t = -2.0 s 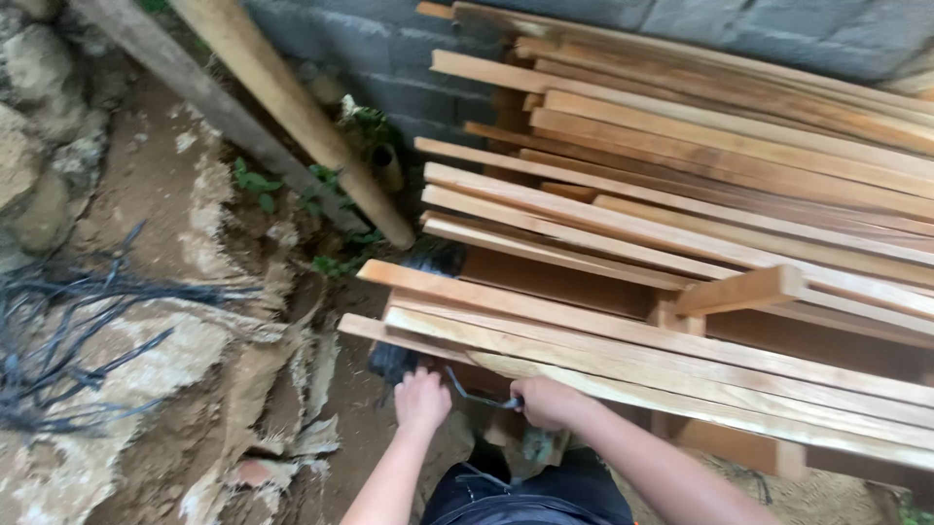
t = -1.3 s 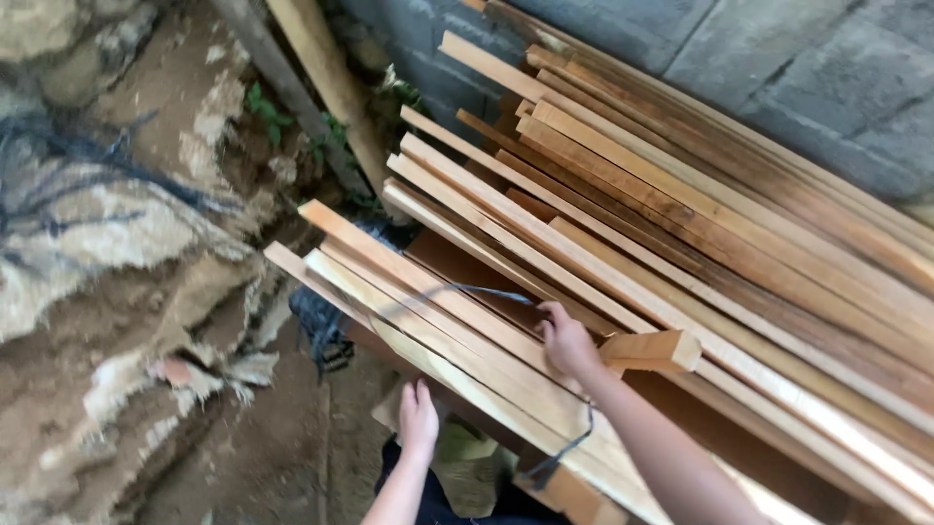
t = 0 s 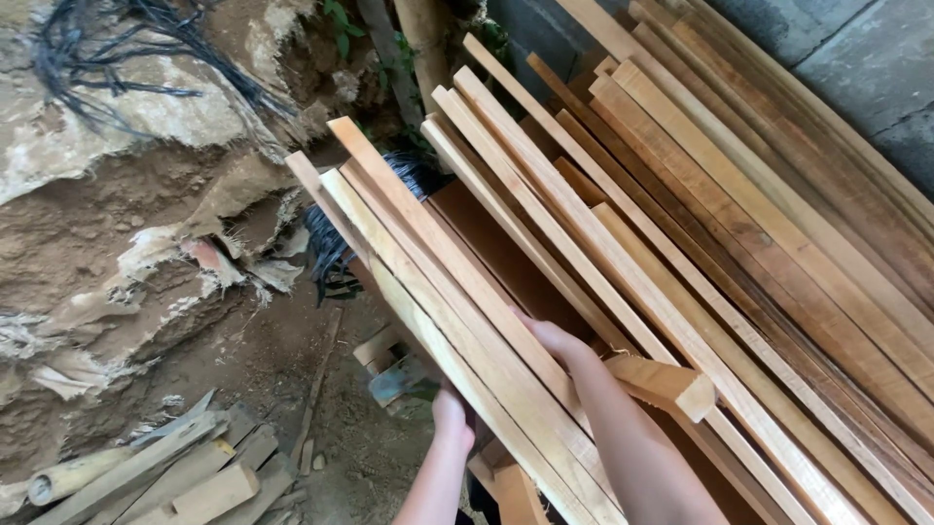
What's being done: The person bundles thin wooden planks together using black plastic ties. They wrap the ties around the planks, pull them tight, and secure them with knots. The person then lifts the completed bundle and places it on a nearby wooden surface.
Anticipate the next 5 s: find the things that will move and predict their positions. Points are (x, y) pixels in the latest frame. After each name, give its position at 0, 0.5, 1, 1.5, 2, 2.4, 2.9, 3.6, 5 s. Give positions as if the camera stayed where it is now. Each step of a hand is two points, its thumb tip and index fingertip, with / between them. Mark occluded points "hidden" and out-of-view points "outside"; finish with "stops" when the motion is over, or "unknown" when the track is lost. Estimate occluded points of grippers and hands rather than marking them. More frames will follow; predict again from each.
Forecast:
black plastic tie: hidden (430, 413) (451, 435) (557, 364) (564, 336) (527, 344) (524, 386) stops
left hand: (444, 369)/(465, 365) (454, 404)/(473, 411) (458, 423)/(461, 412) (445, 428)/(458, 419) (461, 445)/(468, 441) (500, 441)/(502, 436) (563, 387)/(571, 375) (565, 364)/(563, 360) (528, 379)/(521, 381)
right hand: (509, 307)/(509, 334) (521, 328)/(534, 334) (545, 348)/(545, 344) (562, 359)/(545, 347) (553, 356)/(545, 353) (534, 369)/(528, 361) (531, 370)/(533, 359) (532, 364)/(527, 364) (534, 395)/(538, 369)

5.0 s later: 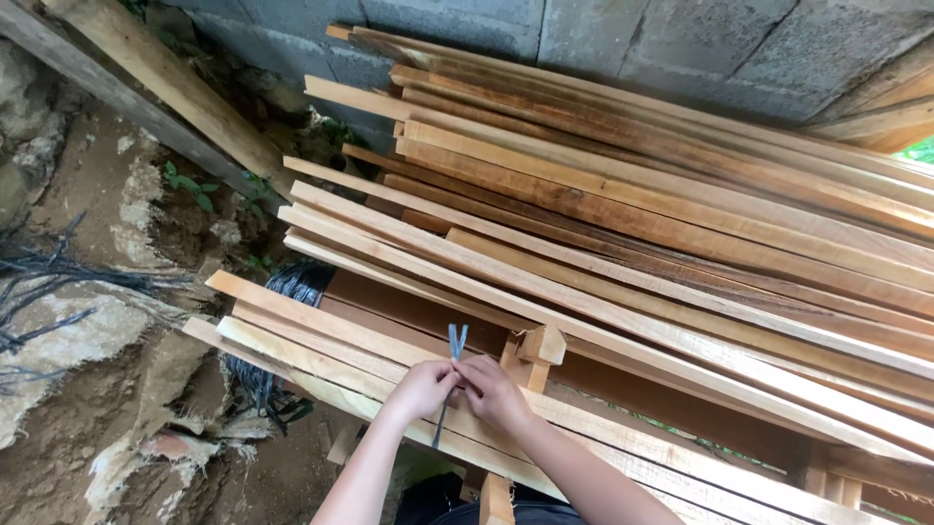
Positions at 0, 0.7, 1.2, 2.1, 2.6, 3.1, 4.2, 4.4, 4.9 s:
black plastic tie: (450, 386) (458, 389) (455, 389) (460, 365) (462, 367) (465, 378) (462, 366) (468, 355) (458, 383)
left hand: (457, 375)/(456, 380) (460, 365)/(459, 365) (456, 362)/(456, 362) (456, 383)/(451, 406) (458, 361)/(450, 389) (461, 385)/(460, 408) (458, 371)/(460, 374) (465, 355)/(457, 375) (430, 356)/(438, 384)
right hand: (462, 386)/(453, 363) (469, 382)/(465, 373) (474, 384)/(456, 365) (472, 333)/(471, 340) (475, 329)/(468, 341) (462, 349)/(459, 357) (473, 325)/(468, 336) (473, 321)/(468, 330) (476, 317)/(472, 330)

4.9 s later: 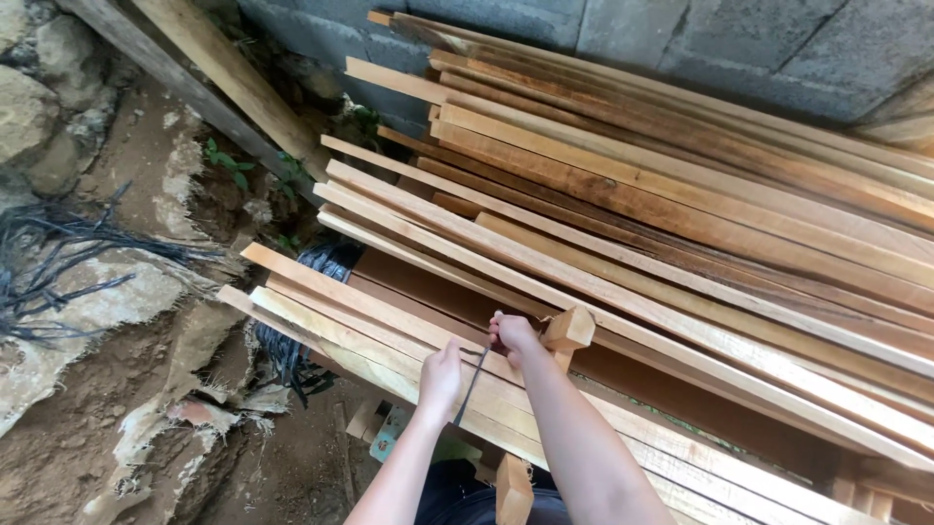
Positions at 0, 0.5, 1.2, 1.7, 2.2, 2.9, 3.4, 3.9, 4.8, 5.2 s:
black plastic tie: (477, 372) (475, 368) (479, 355) (477, 360) (475, 350) (483, 352) (481, 361) (482, 355) (492, 362) (487, 372)
left hand: (451, 342)/(458, 370) (474, 352)/(460, 376) (474, 356)/(471, 382) (473, 362)/(470, 391) (470, 358)/(468, 385) (479, 356)/(477, 381) (477, 366)/(475, 389) (477, 367)/(476, 394) (487, 369)/(486, 396) (461, 350)/(460, 356)
right hand: (497, 309)/(492, 322) (483, 333)/(479, 344) (485, 323)/(478, 329) (476, 314)/(474, 339) (486, 327)/(477, 339) (481, 336)/(479, 343) (478, 333)/(475, 342) (486, 320)/(482, 337) (493, 333)/(491, 342) (482, 331)/(484, 331)

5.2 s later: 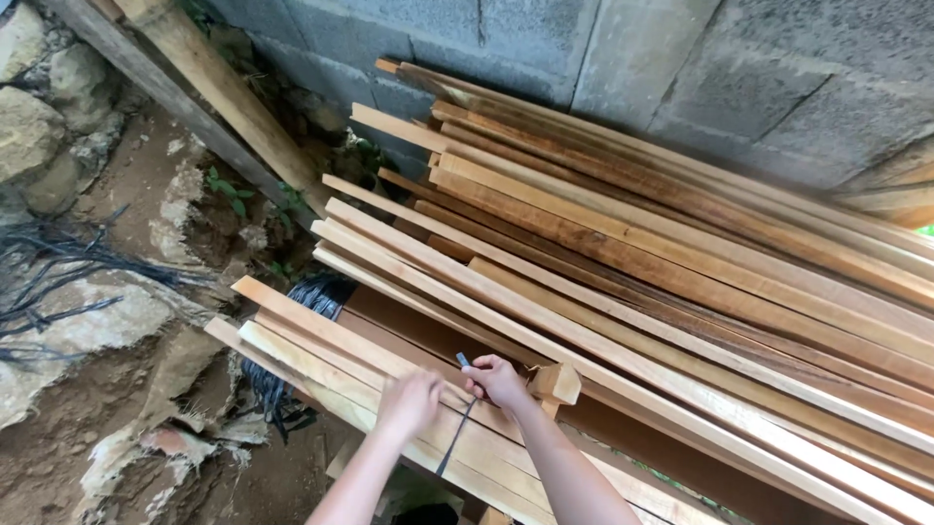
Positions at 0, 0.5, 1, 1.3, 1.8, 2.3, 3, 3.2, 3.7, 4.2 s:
left hand: (444, 386)/(442, 392) (457, 346)/(455, 323) (456, 385)/(458, 385) (471, 384)/(463, 379) (464, 379)/(463, 385) (465, 379)/(460, 384) (468, 381)/(464, 386) (467, 384)/(464, 385) (454, 389)/(449, 389) (470, 384)/(461, 381)
right hand: (467, 366)/(469, 367) (468, 373)/(466, 387) (471, 373)/(468, 382) (475, 371)/(473, 382) (471, 383)/(473, 373) (477, 382)/(475, 382) (473, 394)/(471, 398) (473, 393)/(477, 390) (485, 426)/(478, 415) (477, 408)/(477, 386)

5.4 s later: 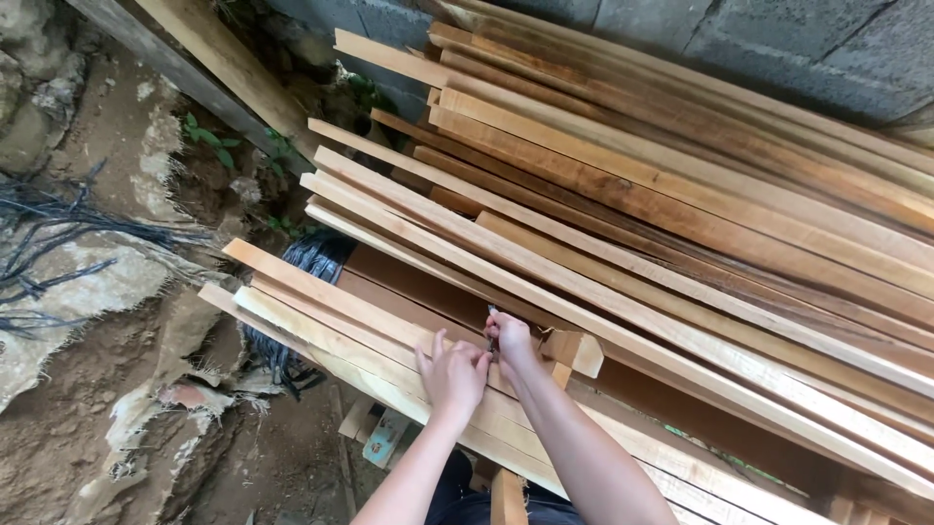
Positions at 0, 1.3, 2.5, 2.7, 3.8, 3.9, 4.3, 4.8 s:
black plastic tie: (492, 347) (480, 354) (470, 378) stops
left hand: (489, 357)/(483, 360) (484, 362)/(482, 365) (418, 397)/(429, 393) (415, 398)/(432, 395) (315, 409)/(322, 410) (302, 393)/(313, 392) (309, 389)/(313, 371) (304, 383)/(296, 374)
right hand: (493, 309)/(491, 322) (489, 317)/(487, 328) (453, 367)/(467, 367) (450, 368)/(472, 370) (298, 428)/(313, 396) (308, 395)/(327, 376) (336, 348)/(365, 347) (387, 404)/(381, 406)

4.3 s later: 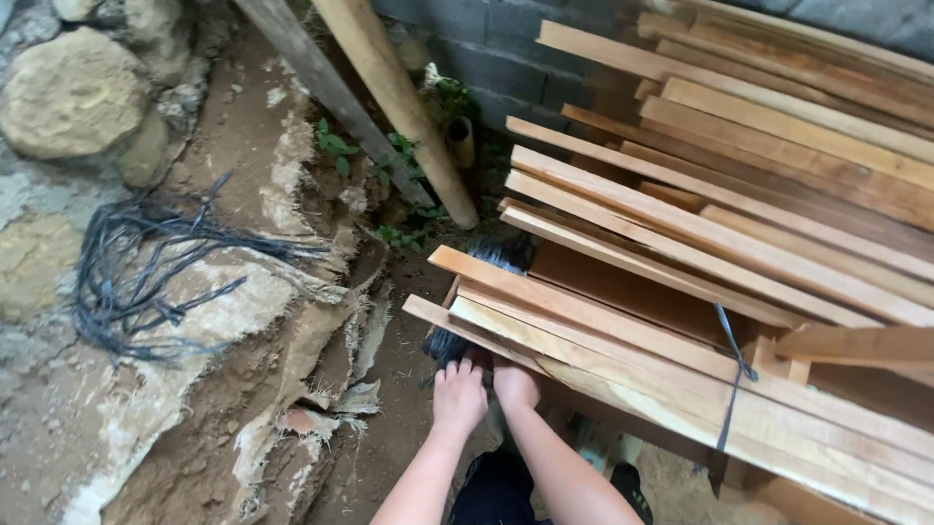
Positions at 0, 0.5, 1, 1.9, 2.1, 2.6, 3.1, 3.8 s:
black plastic tie: hidden (558, 388) (818, 460) (796, 446) (815, 442) outside outside outside
bundle of thin wooden planks: (810, 435) (810, 435) (810, 435) (813, 486) (806, 482) (876, 518) (896, 524) (916, 524)
left hand: (478, 388)/(477, 370) (475, 382)/(458, 372) (652, 453)/(635, 416) (689, 427)/(649, 366) (671, 425)/(634, 362) outside/(933, 462) outside outside
right hand: (493, 348)/(511, 348) (596, 406)/(584, 408) (847, 498)/(840, 488) (820, 496)/(846, 469) (846, 496)/(843, 469) outside outside outside

